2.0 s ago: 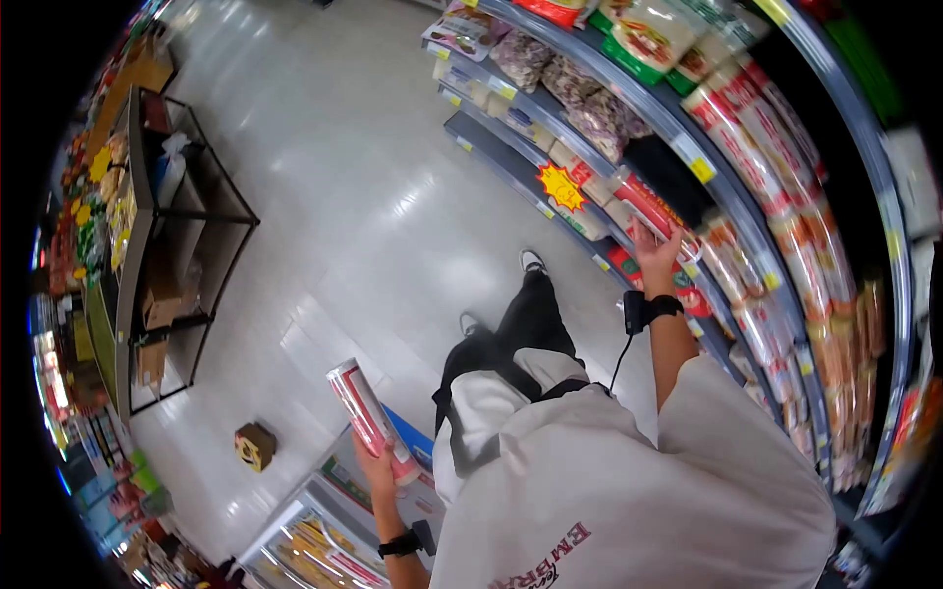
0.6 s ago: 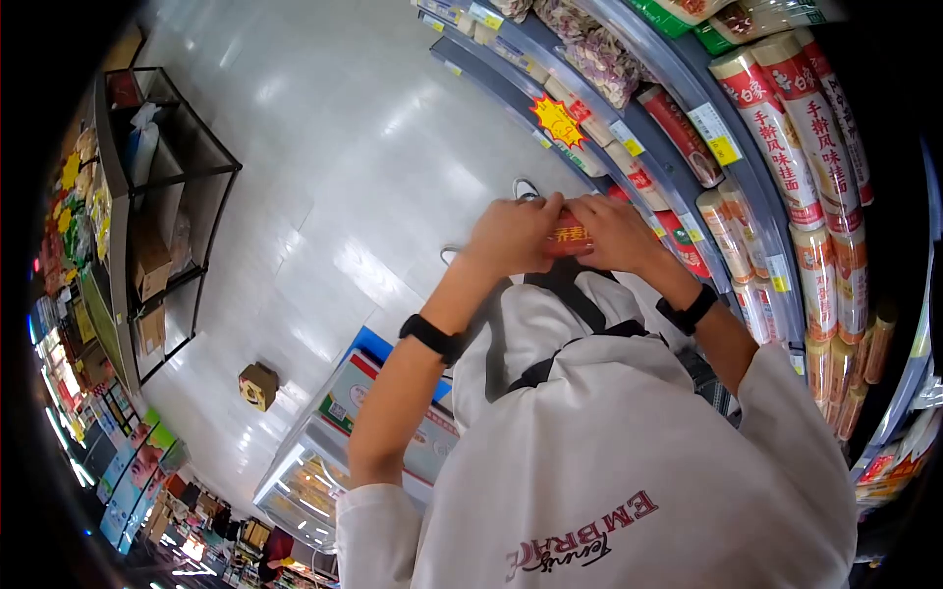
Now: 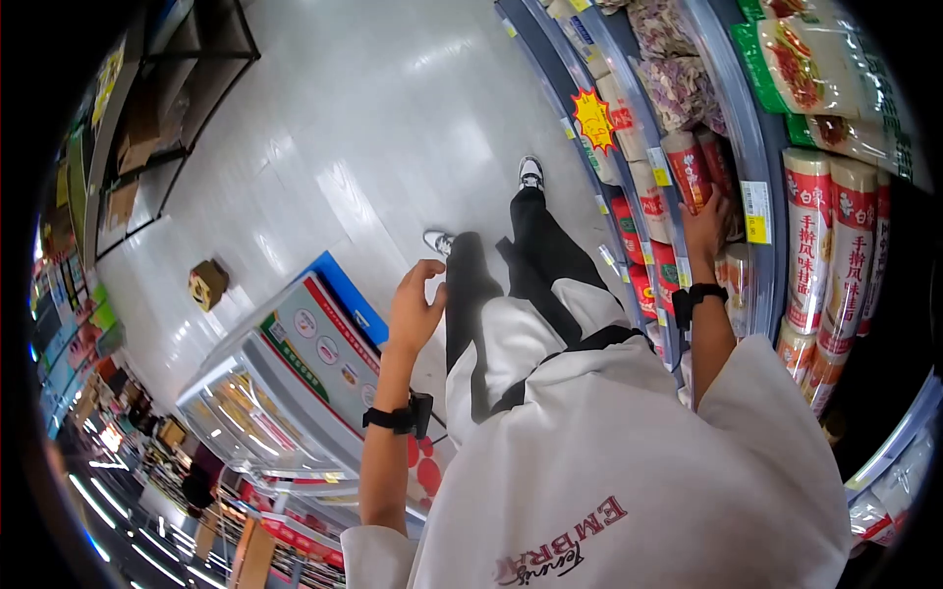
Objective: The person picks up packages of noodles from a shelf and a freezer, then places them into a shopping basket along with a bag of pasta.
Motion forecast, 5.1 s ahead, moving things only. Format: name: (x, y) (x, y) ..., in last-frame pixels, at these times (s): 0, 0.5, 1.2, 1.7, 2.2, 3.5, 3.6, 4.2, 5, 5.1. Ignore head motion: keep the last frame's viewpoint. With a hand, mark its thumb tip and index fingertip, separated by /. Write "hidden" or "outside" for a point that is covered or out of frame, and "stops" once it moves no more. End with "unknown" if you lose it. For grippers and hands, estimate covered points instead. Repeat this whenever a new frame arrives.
red noodle roll: (688, 174) (700, 176) hidden hidden hidden hidden hidden hidden hidden (700, 196)
bunch of red noodle rolls: hidden hidden (272, 428) (272, 428) (272, 428) (273, 424) (276, 421) (273, 429) (287, 415) (316, 410)
left hand: (442, 280)/(441, 264) (411, 328)/(408, 318) (360, 451)/(355, 448) (337, 473)/(336, 470) (310, 475)/(310, 473) (277, 446)/(277, 443) (279, 446)/(279, 443) (272, 451)/(278, 447) (268, 438)/(254, 420) (287, 434)/(272, 412)
right hand: (685, 201)/(716, 182) (692, 206)/(719, 193) (374, 216)/(373, 210) (242, 357)/(237, 352) (251, 398)/(244, 394) (247, 417)/(250, 405) (249, 411)/(253, 401) (248, 422)/(248, 411) (301, 412)/(303, 394) (343, 411)/(348, 392)

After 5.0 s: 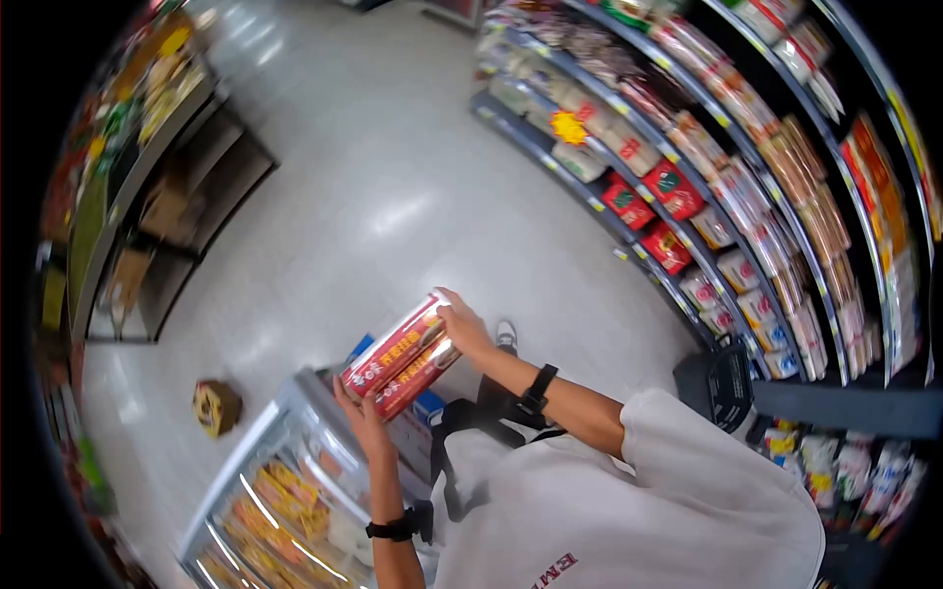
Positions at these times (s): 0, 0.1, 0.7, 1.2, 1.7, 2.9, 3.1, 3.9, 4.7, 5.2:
bunch of red noodle rolls: (402, 358) (459, 313) (639, 145) (657, 99) (656, 98) (650, 96) (646, 96) (645, 87) (656, 103) (657, 106)
left hand: (374, 382)/(343, 368) (429, 324)/(396, 306) (619, 120)/(611, 95) (637, 81)/(638, 57) (641, 82)/(640, 63) (646, 82)/(619, 76) (640, 87)/(613, 82) (640, 73)/(622, 62) (612, 56)/(612, 46) (604, 53)/(599, 41)
right hand: (444, 301)/(442, 286) (510, 267)/(507, 255) (674, 148)/(674, 150) (686, 116)/(685, 117) (689, 99)/(686, 103) (666, 108)/(675, 97) (659, 110)/(666, 98) (661, 103)/(671, 89) (668, 98)/(680, 90) (670, 100)/(680, 91)

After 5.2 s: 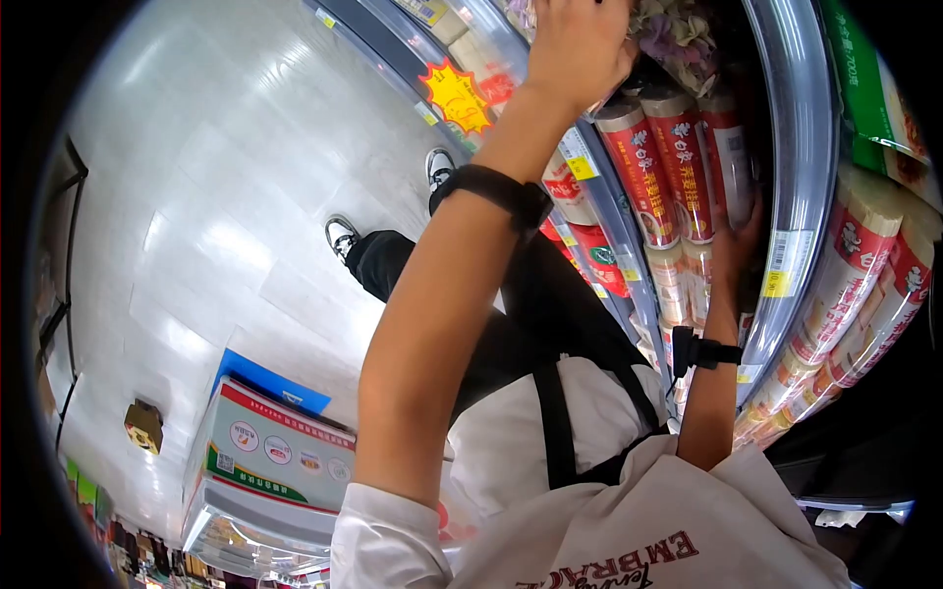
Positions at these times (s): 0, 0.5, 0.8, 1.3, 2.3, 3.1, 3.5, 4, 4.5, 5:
clear bag of multicolored pasta: (641, 37) (642, 49) (643, 49) (639, 55) (605, 40) (605, 40) (605, 40) (624, 30) (627, 27) (548, 17)
left hand: (624, 30)/outside (615, 37)/outside (592, 27)/outside (618, 57)/outside (643, 200)/(608, 178) (644, 197)/(612, 175) (639, 191)/(609, 177) (627, 61)/outside (615, 45)/outside (513, 71)/(430, 4)
right hand: (713, 206)/(748, 189) (673, 188)/(744, 179) (660, 190)/(741, 173) (658, 193)/(734, 169) (661, 185)/(702, 160) (662, 190)/(707, 174) (660, 188)/(703, 165) (663, 191)/(716, 156) (668, 194)/(709, 154) (655, 179)/(714, 139)

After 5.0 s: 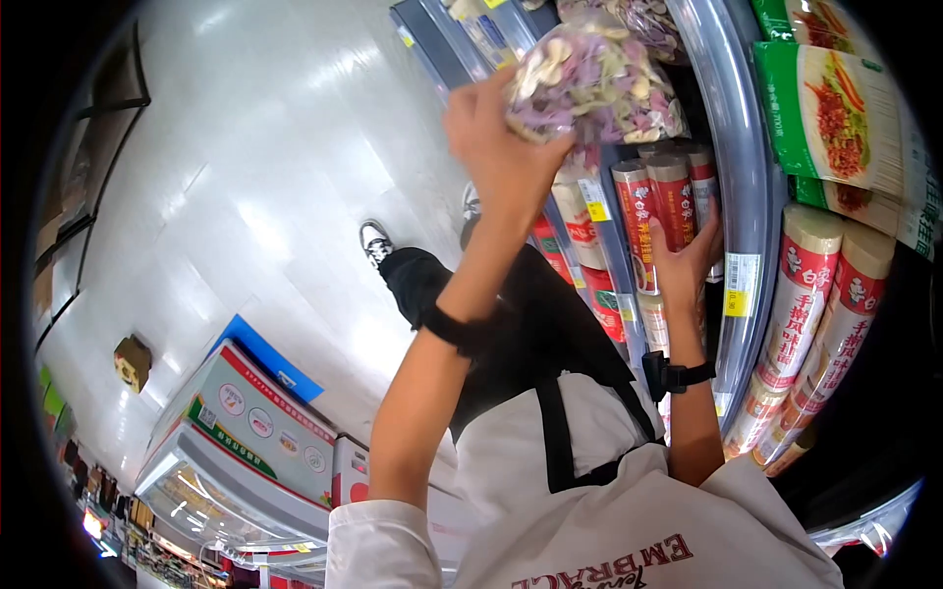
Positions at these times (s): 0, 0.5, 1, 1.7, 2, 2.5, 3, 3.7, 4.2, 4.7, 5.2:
bunch of red noodle rolls: (667, 215) (669, 252) (669, 252) (669, 252) (669, 252) (669, 252) (669, 252) (669, 252) (669, 252) (669, 252) hidden
clear bag of multicolored pasta: (589, 88) (416, 195) (262, 416) (180, 474) (205, 491) (285, 442) (220, 516) (240, 467) (400, 322) (600, 131) (596, 100)
left hand: (559, 124)/(518, 70) (362, 291)/(352, 223) outside/(93, 429) (129, 540)/(112, 450) (137, 533)/(127, 446) (189, 411)/(238, 365) unknown
right hand: (651, 221)/(701, 194) (616, 375)/(531, 208) (310, 488)/(370, 470) outside/(232, 549) outside outside outside outside/(273, 558) (605, 310)/(561, 283) (690, 181)/(681, 165) (665, 155)/(664, 155)

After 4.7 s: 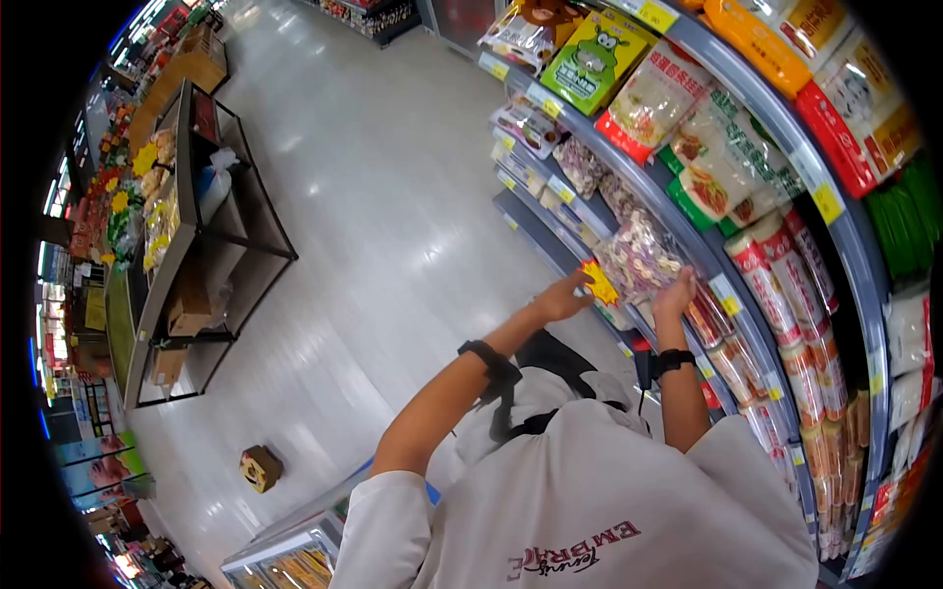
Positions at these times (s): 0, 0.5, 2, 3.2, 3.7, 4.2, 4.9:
clear bag of multicolored pasta: (641, 256) (639, 238) (580, 161) hidden hidden hidden hidden
pink bear-shaped pasta pouches: (529, 122) (529, 122) (530, 105) (376, 47) (365, 48) (373, 35) (417, 34)
bunch of pink bear-shaped pasta pouches: hidden hidden (568, 70) (568, 72) (553, 51) (566, 104) (561, 95)
left hand: (595, 296)/(592, 278) (575, 222)/(582, 212) (387, 134)/(394, 136) (367, 59)/(366, 61) (358, 54)/(354, 57) (366, 42)/(364, 45) (402, 44)/(405, 45)
right hand: (687, 260)/(683, 255) (683, 254)/(685, 254) (530, 117)/(562, 137) (540, 60)/(562, 79) (562, 26)/(566, 37) (581, 80)/(592, 86) (577, 87)/(568, 79)

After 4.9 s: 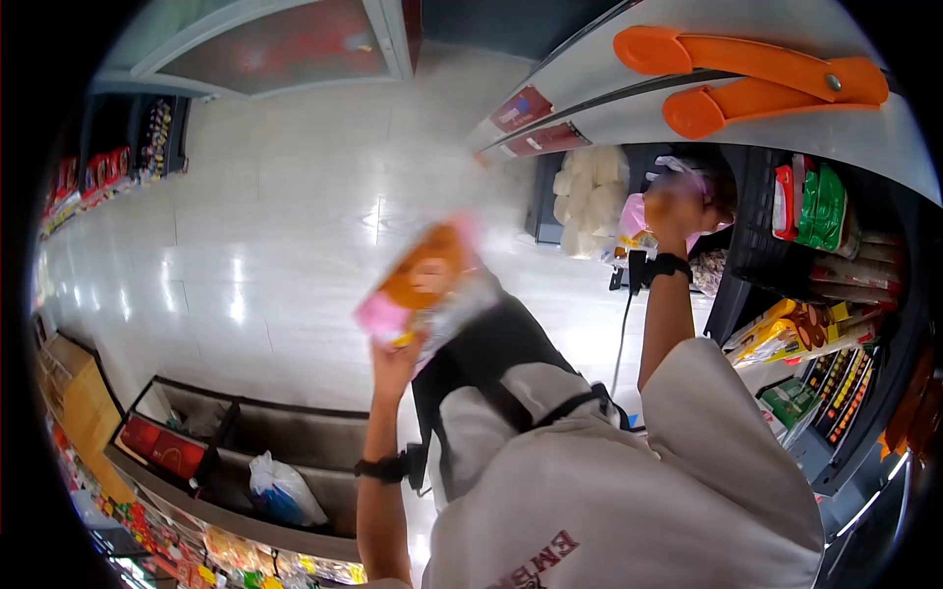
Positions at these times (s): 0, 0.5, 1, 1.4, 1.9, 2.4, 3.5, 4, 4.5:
pink bear-shaped pasta pouches: (427, 286) (632, 259) (596, 275) (453, 340) (554, 481) (623, 517) (692, 516) (694, 521) (696, 534)
bunch of pink bear-shaped pasta pouches: (675, 206) (693, 201) (685, 207) (648, 283) (597, 488) (576, 546) (630, 539) (645, 541) (645, 544)
left hand: (429, 326)/(420, 309) (620, 249)/(624, 236) (564, 266)/(569, 253) (414, 359)/(415, 329) (530, 491)/(549, 459) (622, 516)/(629, 509) (699, 515)/(700, 511) (703, 519)/(701, 515) (703, 534)/(699, 531)
right hand: (703, 203)/(685, 187) (707, 220)/(718, 222) (697, 237)/(704, 234) (647, 328)/(670, 322) (587, 507)/(601, 505) (562, 551)/(565, 553) (622, 542)/(615, 544) (637, 545)/(631, 547) (634, 551)/(631, 552)

